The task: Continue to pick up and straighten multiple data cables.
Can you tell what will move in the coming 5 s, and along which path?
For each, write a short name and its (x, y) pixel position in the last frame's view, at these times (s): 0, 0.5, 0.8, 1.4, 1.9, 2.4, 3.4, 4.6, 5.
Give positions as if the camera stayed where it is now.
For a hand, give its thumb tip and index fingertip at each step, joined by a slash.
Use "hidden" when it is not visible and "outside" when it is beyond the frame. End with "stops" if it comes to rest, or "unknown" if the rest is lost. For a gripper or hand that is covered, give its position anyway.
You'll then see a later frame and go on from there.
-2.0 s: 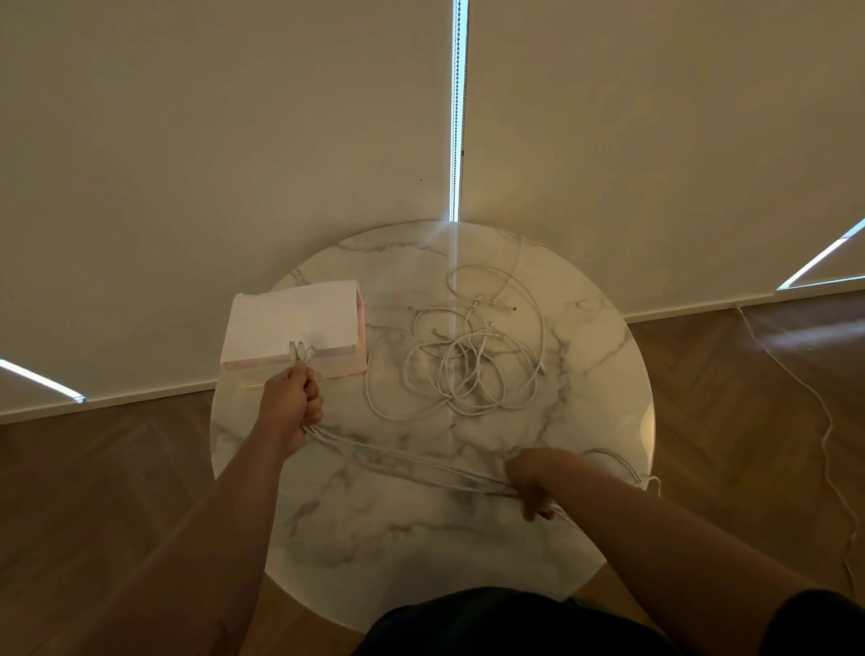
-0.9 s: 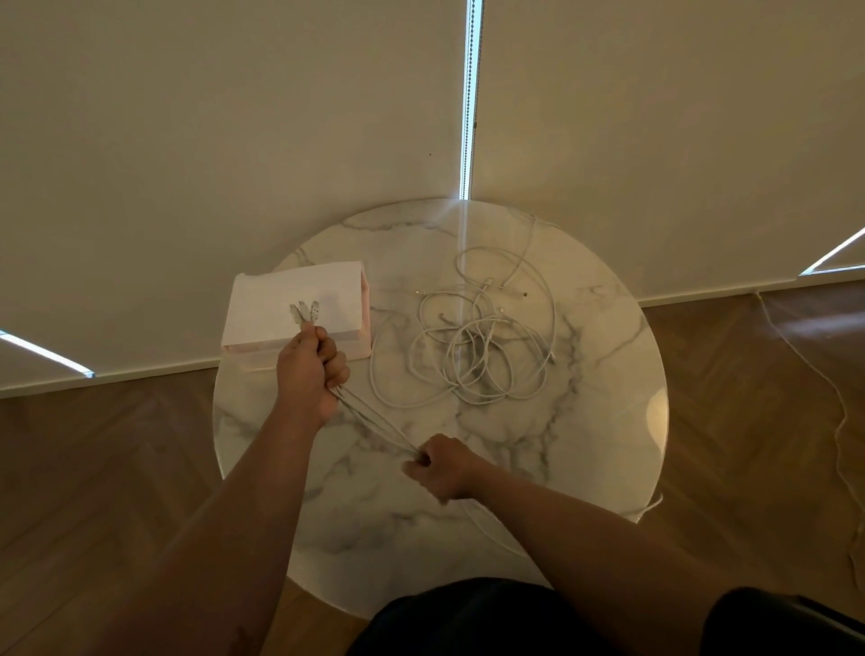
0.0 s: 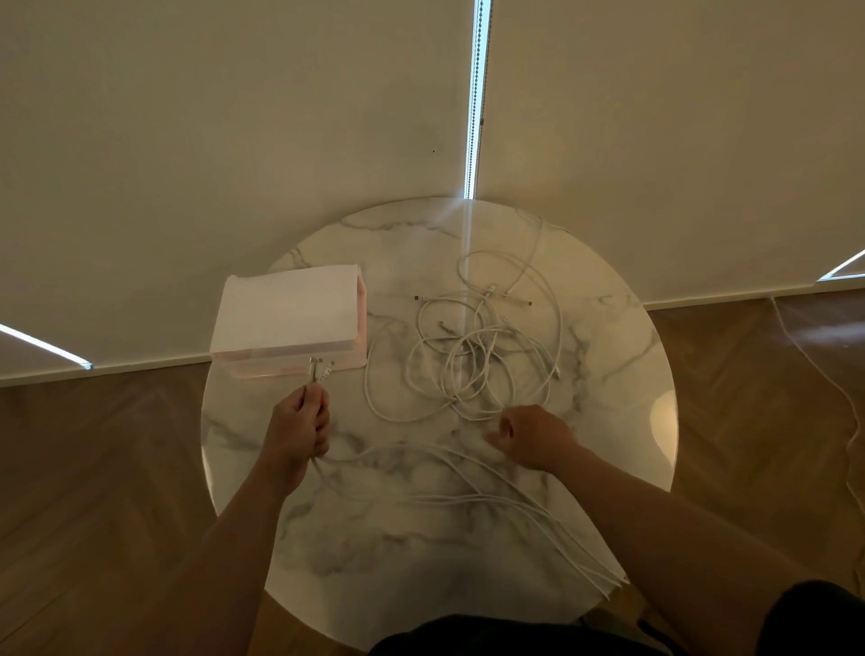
bundle of white data cables: (432, 467) (433, 457) (434, 455) (438, 456) (383, 500) (389, 523) (430, 481) (397, 547) (399, 547)
white data cable: (556, 302) (556, 302) (554, 304) (565, 281) (442, 432) (455, 428) (583, 314) (476, 436) (492, 457)
left hand: (315, 385)/(324, 408) (325, 399)/(350, 417) (326, 403)/(342, 419) (329, 407)/(341, 423) (349, 375)/(361, 392) (358, 389)/(367, 405) (315, 406)/(323, 423) (362, 405)/(367, 419) (359, 398)/(368, 409)
right hand: (484, 434)/(507, 440) (517, 361)/(526, 358) (528, 334)/(532, 332) (553, 308)/(544, 311) (424, 457)/(422, 477) (427, 458)/(417, 464) (516, 261)/(504, 286) (443, 550)/(421, 558) (436, 573)/(454, 578)

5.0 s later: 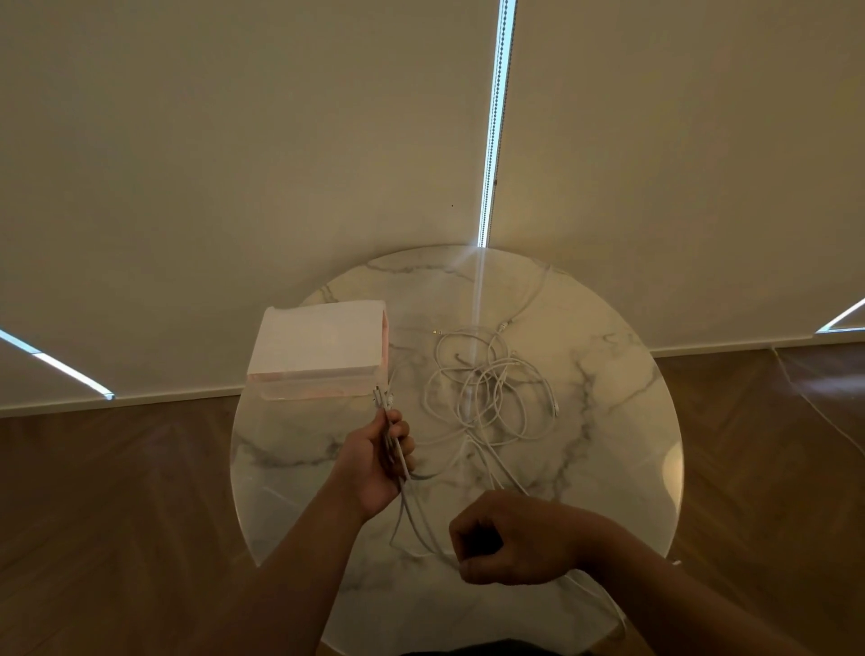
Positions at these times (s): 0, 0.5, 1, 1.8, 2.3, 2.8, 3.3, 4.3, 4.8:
bundle of white data cables: (426, 541) (424, 544) (425, 545) (407, 475) (421, 508) (405, 479) (455, 493) (453, 452) (448, 465)
white data cable: (507, 473) (510, 475) (515, 483) (512, 478) (520, 479) (544, 479) (517, 451) (529, 464) (545, 444)
left hand: (388, 411)/(397, 418) (390, 414)/(401, 421) (379, 411)/(394, 420) (346, 372)/(352, 377) (284, 375)/(297, 387) (213, 376)/(236, 387) (360, 402)/(364, 431) (404, 423)/(400, 447) (410, 440)/(399, 463)
right hand: (462, 559)/(478, 564) (457, 556)/(471, 564) (469, 575)/(480, 586) (411, 499)/(435, 534) (507, 538)/(533, 550) (548, 527)/(571, 539) (497, 498)/(501, 513) (522, 496)/(523, 486) (555, 421)/(550, 425)

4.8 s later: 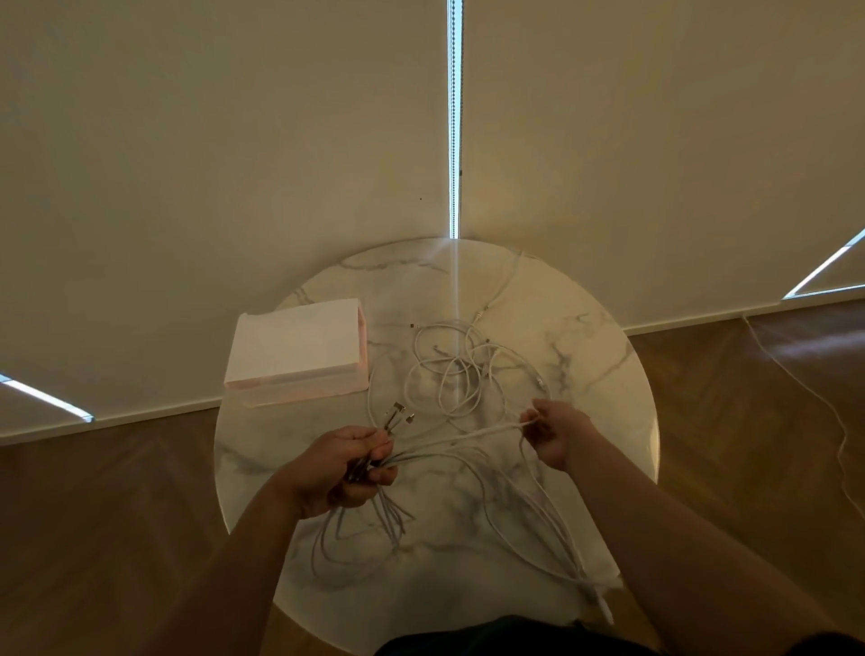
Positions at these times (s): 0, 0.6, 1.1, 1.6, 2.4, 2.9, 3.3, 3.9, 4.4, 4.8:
bundle of white data cables: (426, 453) (432, 452) (429, 438) (381, 423) (392, 464) (391, 466) (414, 463) (433, 464) (438, 465) (431, 472)
white data cable: (520, 425) (554, 393) hidden hidden hidden hidden hidden hidden hidden hidden
white data cable: hidden hidden hidden (504, 378) (504, 378) (504, 378) (504, 378) (502, 363) (504, 344) (476, 380)
left hand: (387, 432)/(376, 455) (387, 432)/(373, 456) (389, 412)/(376, 437) (273, 374)/(267, 395) (314, 433)/(323, 457) (342, 412)/(343, 438) (367, 420)/(384, 440) (410, 456)/(420, 476) (396, 435)/(423, 451) (395, 421)/(412, 435)
right hand: (532, 402)/(527, 407) (562, 359)/(543, 361) (488, 409)/(491, 404) (498, 478)/(530, 497) (537, 513)/(527, 501) (518, 537)/(521, 489) (503, 523)/(518, 511) (520, 402)/(527, 404) (523, 352)/(505, 356) (453, 435)/(450, 456)

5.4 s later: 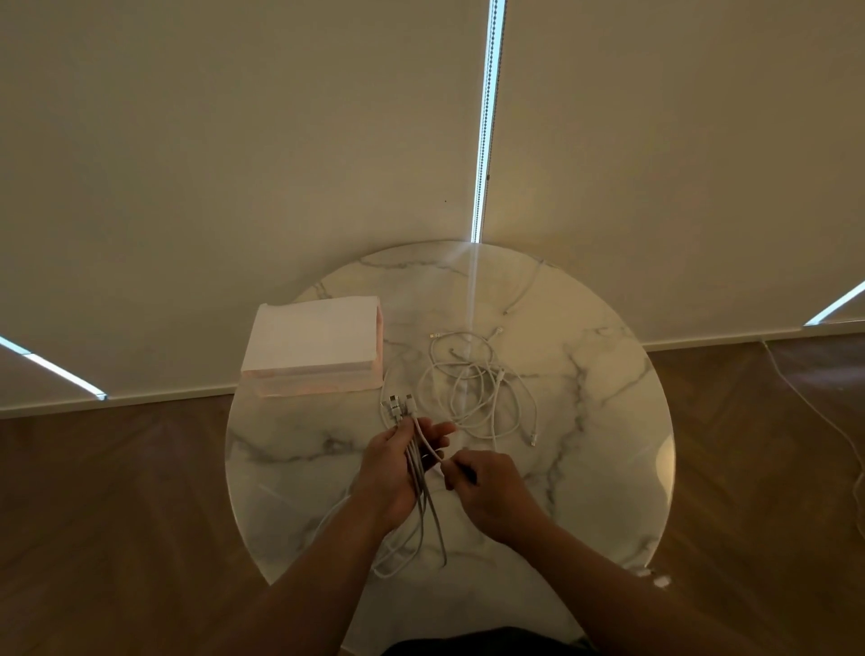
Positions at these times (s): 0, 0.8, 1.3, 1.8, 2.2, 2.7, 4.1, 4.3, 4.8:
bundle of white data cables: (422, 494) (442, 482) (437, 495) (439, 491) (440, 490) (439, 488) (437, 466) stops
white data cable: (493, 399) (477, 408) (470, 438) (472, 434) (469, 437) (471, 432) (521, 351) (541, 371) (551, 356)
left hand: (408, 420)/(433, 428) (420, 413)/(432, 433) (438, 430)/(451, 450) (439, 429)/(454, 448) (436, 428)/(451, 448) (435, 423)/(454, 446) (386, 406)/(395, 427) (387, 407)/(396, 427) (392, 410)/(401, 431)
right hand: (444, 462)/(448, 488) (481, 427)/(480, 440) (444, 406)/(448, 418) (443, 396)/(447, 407) (440, 406)/(445, 417) (441, 398)/(448, 405) (546, 317)/(538, 310) (545, 318)/(531, 323) (552, 335)/(536, 330)

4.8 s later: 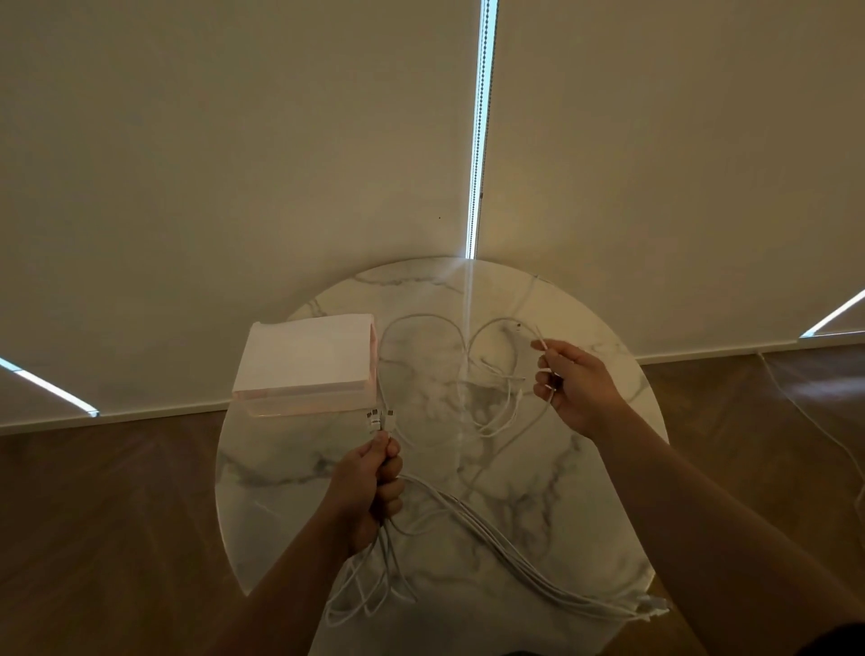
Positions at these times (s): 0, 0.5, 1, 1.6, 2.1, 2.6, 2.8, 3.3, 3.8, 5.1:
bundle of white data cables: (432, 494) (434, 498) (433, 499) (441, 503) (440, 513) (378, 528) (375, 530) (382, 551) (378, 540) (402, 493)
white data cable: (543, 379) (544, 388) (537, 351) (560, 338) (618, 448) (598, 503) (596, 496) (571, 490) (555, 496) (477, 434)
left hand: (383, 434)/(392, 456) (388, 441)/(395, 463) (388, 445)/(394, 468) (390, 444)/(398, 468) (393, 440)/(399, 466) (370, 407)/(379, 432) (360, 407)/(370, 432) (284, 383)/(289, 408) (260, 365)/(268, 393) (320, 393)/(321, 419)
right hand: (545, 355)/(529, 350) (533, 359)/(516, 361) (516, 285)/(502, 282) (558, 307)/(547, 292) (602, 461)/(622, 463) (348, 544)/(348, 541) (356, 551)/(369, 561) (386, 577)/(405, 595) (423, 563)/(418, 506) (536, 396)/(535, 378)

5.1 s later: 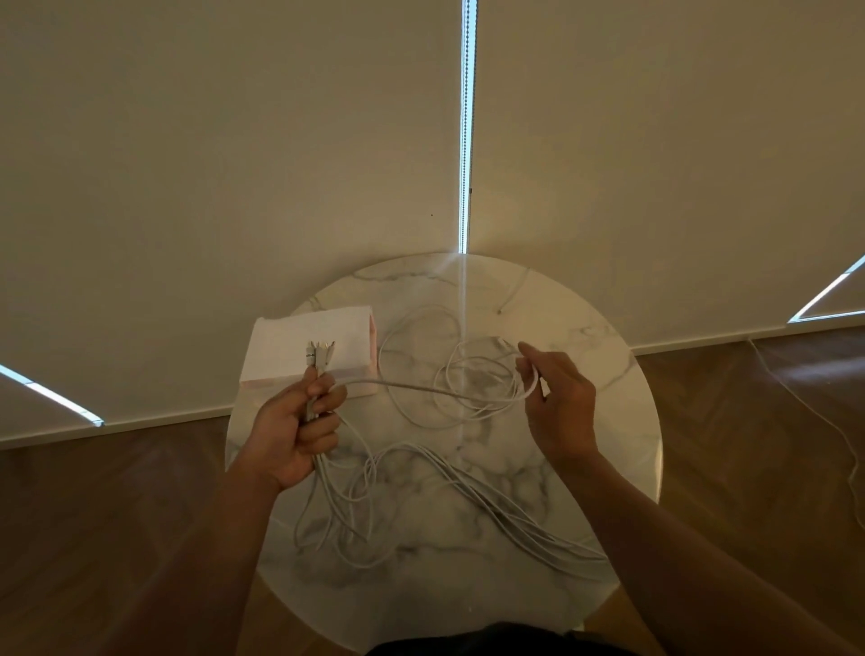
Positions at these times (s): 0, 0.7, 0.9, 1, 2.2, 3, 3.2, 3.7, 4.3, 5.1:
bundle of white data cables: (406, 453) (408, 456) (406, 455) (402, 453) (388, 433) (381, 456) (377, 452) (397, 482) (374, 455) (415, 460)
white data cable: (473, 398) (515, 437) (568, 448) (557, 477) hidden hidden hidden hidden hidden hidden
left hand: (326, 364)/(329, 386) (372, 394)/(370, 424) (352, 367)/(356, 400) (346, 362)/(353, 392) (234, 322)/(244, 334) (314, 275)/(325, 295) (303, 237)/(311, 252) (324, 310)/(334, 324) (374, 273)/(381, 300) (373, 387)/(373, 422)
right hand: (527, 363)/(525, 347) (550, 489)/(555, 471) (566, 469)/(564, 454) (569, 477)/(574, 451) (392, 458)/(394, 438) (433, 509)/(385, 410) (388, 545)/(373, 474) (481, 470)/(457, 426) (334, 447)/(325, 443) (435, 449)/(458, 460)

